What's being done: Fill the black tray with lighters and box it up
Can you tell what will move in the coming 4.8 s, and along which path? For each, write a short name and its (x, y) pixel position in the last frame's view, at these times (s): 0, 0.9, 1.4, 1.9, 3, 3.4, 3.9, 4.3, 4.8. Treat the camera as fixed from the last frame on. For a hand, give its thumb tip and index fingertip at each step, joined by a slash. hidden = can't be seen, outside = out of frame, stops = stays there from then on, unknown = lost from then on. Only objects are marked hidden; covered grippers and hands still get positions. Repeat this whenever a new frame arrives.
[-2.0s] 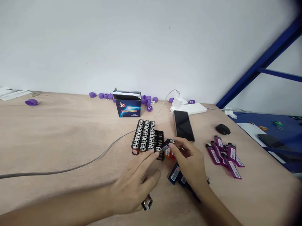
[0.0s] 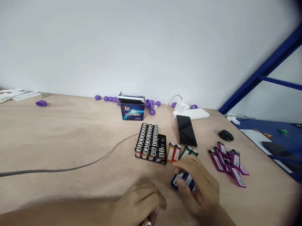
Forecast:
blue lighter: (148, 222) (172, 165) (177, 146) (170, 147) (163, 146) (162, 146) hidden hidden hidden
left hand: (163, 208)/(166, 212) (168, 212)/(163, 216) (152, 170)/(160, 155) (155, 165)/(161, 149) (154, 166)/(160, 151) (154, 166)/(160, 151) (159, 171)/(166, 156) stops
right hand: (176, 176)/(172, 166) (183, 159)/(180, 157) (182, 146)/(185, 142) (174, 148)/(175, 143) (166, 148)/(162, 142) (167, 150)/(157, 142) (184, 147)/(177, 143) (202, 173)/(203, 157) (195, 190)/(202, 167)

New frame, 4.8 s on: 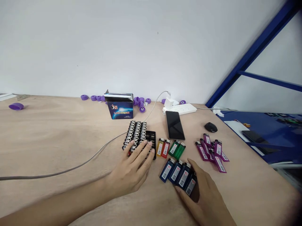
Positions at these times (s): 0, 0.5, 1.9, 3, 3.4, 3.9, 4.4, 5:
blue lighter: (191, 186) (173, 206) (157, 139) (152, 136) (152, 137) (152, 137) hidden hidden
blue lighter: (184, 176) (167, 198) (147, 167) (147, 168) (147, 168) (147, 167) (145, 178) (129, 175)
blue lighter: hidden (161, 197) (143, 170) (142, 171) (141, 171) (142, 171) (139, 180) (121, 182)
left hand: (149, 168)/(155, 152) (152, 218)/(158, 177) (143, 157)/(141, 162) (139, 159)/(141, 165) (138, 159)/(141, 166) (140, 159)/(141, 165) (137, 165)/(144, 170) (154, 188)/(148, 188)
right hand: (182, 181)/(188, 159) (169, 206)/(180, 168) (158, 140)/(156, 132) (152, 140)/(148, 140) (151, 140)/(147, 138) (152, 141)/(149, 141) (158, 137)/(152, 137) (135, 166)/(126, 167)

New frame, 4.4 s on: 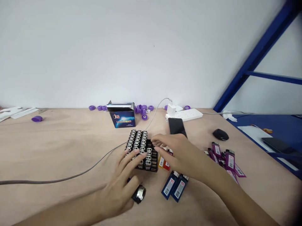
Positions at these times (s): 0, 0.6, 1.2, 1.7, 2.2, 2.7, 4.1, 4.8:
blue lighter: (138, 193) (125, 187) (152, 135) (153, 145) (150, 145) (149, 144) hidden hidden
blue lighter: (134, 195) (111, 198) (109, 181) (133, 190) (132, 189) (132, 189) (115, 182) (134, 167)
left hand: (134, 178)/(141, 184) (143, 207)/(140, 206) (130, 170)/(136, 173) (134, 172)/(153, 159) (132, 170)/(154, 158) (131, 171)/(153, 158) (140, 183)/(142, 198) (146, 195)/(144, 197)
right hand: (156, 148)/(149, 148) (126, 180)/(118, 181) (160, 132)/(159, 129) (153, 142)/(151, 140) (152, 146)/(147, 146) (153, 148)/(147, 148) (128, 186)/(124, 170) (142, 153)/(138, 151)

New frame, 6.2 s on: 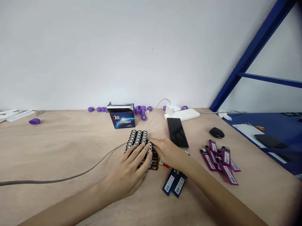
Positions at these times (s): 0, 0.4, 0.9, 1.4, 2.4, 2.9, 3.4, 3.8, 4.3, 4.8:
blue lighter: (179, 185) (179, 185) (178, 187) (175, 195) (175, 191) (163, 197) (147, 194) (150, 198) (161, 175) (154, 136)
blue lighter: (169, 182) (169, 182) (169, 182) (162, 186) (162, 188) (154, 194) (136, 188) (139, 187) (151, 208) (155, 210)
left hand: (146, 169)/(153, 154) (145, 170)/(152, 154) (143, 214)/(157, 213) (144, 199)/(152, 202) (147, 191)/(148, 192) (175, 216)/(173, 197) (148, 188)/(155, 194) (152, 190)/(158, 205) (159, 204)/(159, 221) (161, 206)/(160, 219)
right hand: (154, 145)/(144, 144) (159, 144)/(154, 143) (173, 191)/(173, 169) (165, 193)/(165, 169) (165, 193)/(166, 166) (156, 208)/(157, 187) (147, 181)/(148, 176) (153, 179)/(148, 181) (164, 163)/(161, 167) (157, 132)/(153, 131)

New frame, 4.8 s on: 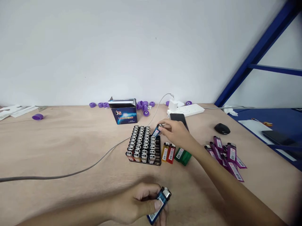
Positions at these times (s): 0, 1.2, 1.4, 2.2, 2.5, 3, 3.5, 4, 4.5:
blue lighter: (159, 205) (151, 183) (150, 176) (157, 132) (155, 132) (154, 133) hidden hidden hidden
left hand: (166, 202)/(164, 213) (154, 179)/(156, 186) (154, 180)/(155, 186) (150, 176)/(154, 151) (150, 176)/(154, 151) (150, 178)/(154, 151) (154, 204)/(159, 207) (154, 206)/(156, 209) (159, 199)/(157, 201)
right hand: (160, 128)/(157, 127) (155, 166)/(164, 171) (153, 166)/(162, 173) (158, 131)/(158, 134) (157, 133)/(155, 134) (160, 135)/(151, 132) (189, 156)/(185, 150) (180, 158)/(185, 140) (181, 159)/(188, 140)

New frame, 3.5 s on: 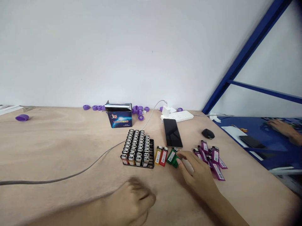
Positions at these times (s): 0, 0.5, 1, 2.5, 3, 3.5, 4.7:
green lighter: (176, 161) (177, 159) (179, 160) (146, 183) (151, 182) (164, 131) (150, 133)
green lighter: (171, 156) (171, 156) (173, 157) (141, 186) (141, 184) (146, 197) (147, 153)
left hand: (147, 206)/(152, 209) (147, 208)/(149, 211) (151, 200)/(150, 202) (157, 195)/(161, 183) (157, 189)/(165, 191) (157, 197)/(167, 185) (133, 155)/(157, 137)
right hand: (179, 158)/(176, 153) (171, 161)/(176, 144) (172, 162)/(179, 144) (147, 202)/(148, 169) (152, 186)/(151, 173) (166, 127)/(165, 130) (152, 140)/(145, 138)

